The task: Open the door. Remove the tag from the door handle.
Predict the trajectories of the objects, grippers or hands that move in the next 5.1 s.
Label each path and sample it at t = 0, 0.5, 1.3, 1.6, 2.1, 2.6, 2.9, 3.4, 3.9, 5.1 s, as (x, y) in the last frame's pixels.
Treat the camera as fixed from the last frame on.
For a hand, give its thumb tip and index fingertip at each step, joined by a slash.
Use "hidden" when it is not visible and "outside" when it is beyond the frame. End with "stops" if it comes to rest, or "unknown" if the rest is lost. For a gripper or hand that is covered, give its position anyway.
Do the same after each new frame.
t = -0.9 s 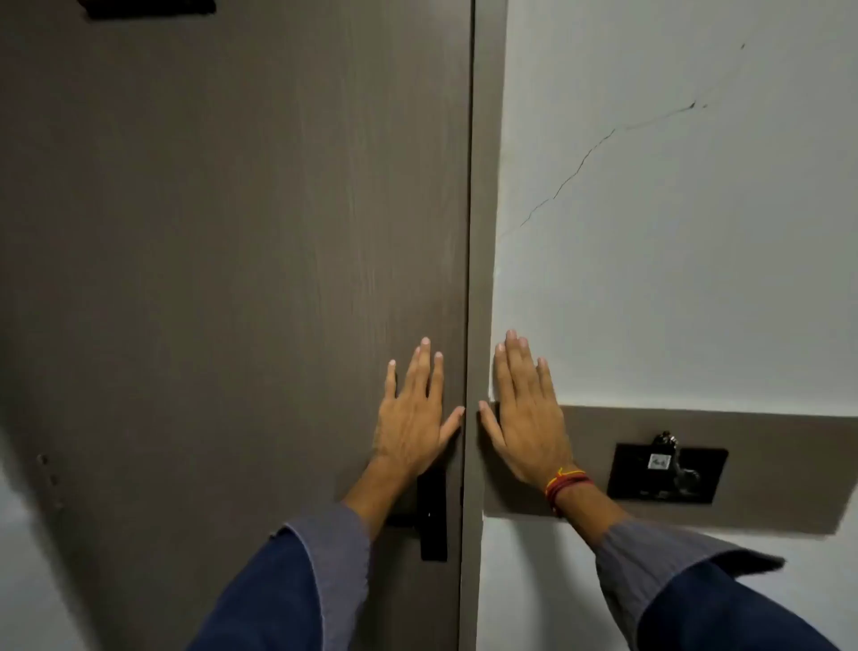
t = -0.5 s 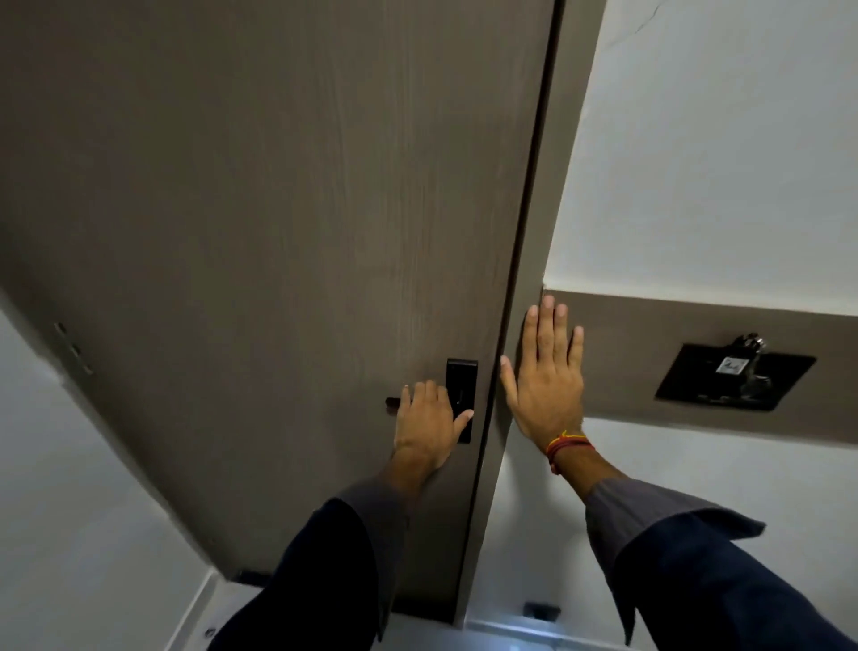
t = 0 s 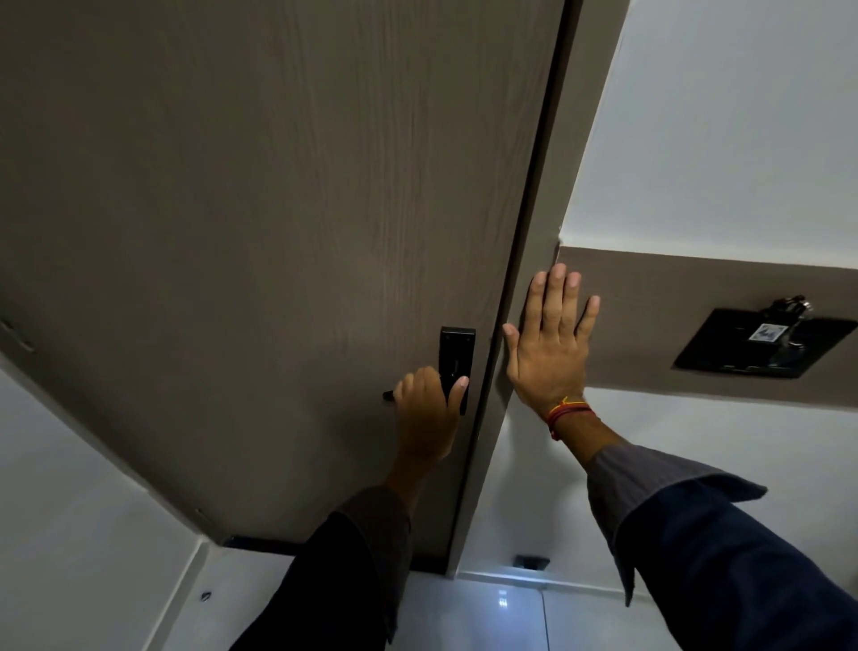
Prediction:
brown wooden door: (302, 255) (308, 285) (289, 311) (290, 361) (262, 423) (199, 478) (155, 507) (113, 531) (94, 496) (94, 496)
white do-not-disturb tag: hidden hidden hidden outside outside outside outside outside (377, 630) outside
left hand: (458, 381)/(439, 398) (453, 390)/(447, 411) (461, 449)/(411, 451) (449, 489)/(400, 488) (409, 587)/(360, 572) outside outside outside outside outside
right hand: (509, 318)/(550, 273) (512, 316)/(552, 274) (522, 340)/(551, 281) (519, 361)/(548, 298) (541, 390)/(566, 324) (513, 410)/(532, 343) outside/(358, 556) (328, 576)/(366, 594) (355, 519)/(332, 490) outside

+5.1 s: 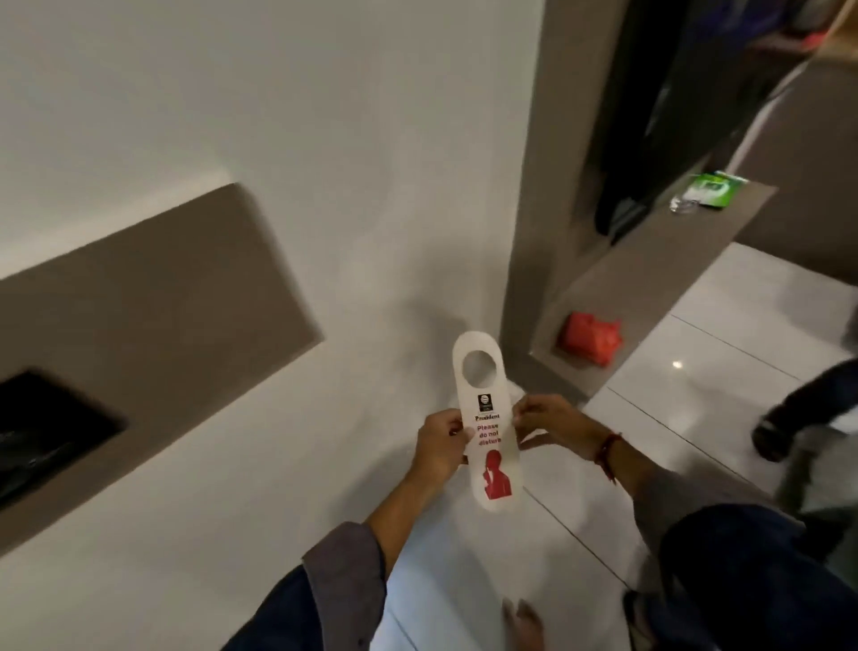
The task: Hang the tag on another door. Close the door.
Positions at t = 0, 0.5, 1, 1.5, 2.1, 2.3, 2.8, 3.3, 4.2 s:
white do-not-disturb tag: (487, 421) (577, 343) (577, 340) (576, 340) (574, 348) (574, 348) hidden hidden hidden
left hand: (471, 430)/(474, 419) (565, 350)/(562, 349) (564, 341)/(558, 342) (570, 350)/(562, 344) (417, 432)/(394, 402) (285, 554)/(244, 529) unknown
right hand: (519, 426)/(517, 427) (590, 351)/(586, 337) (593, 351)/(585, 334) (589, 354)/(582, 330) (448, 409)/(440, 378) (306, 507)/(289, 468) unknown

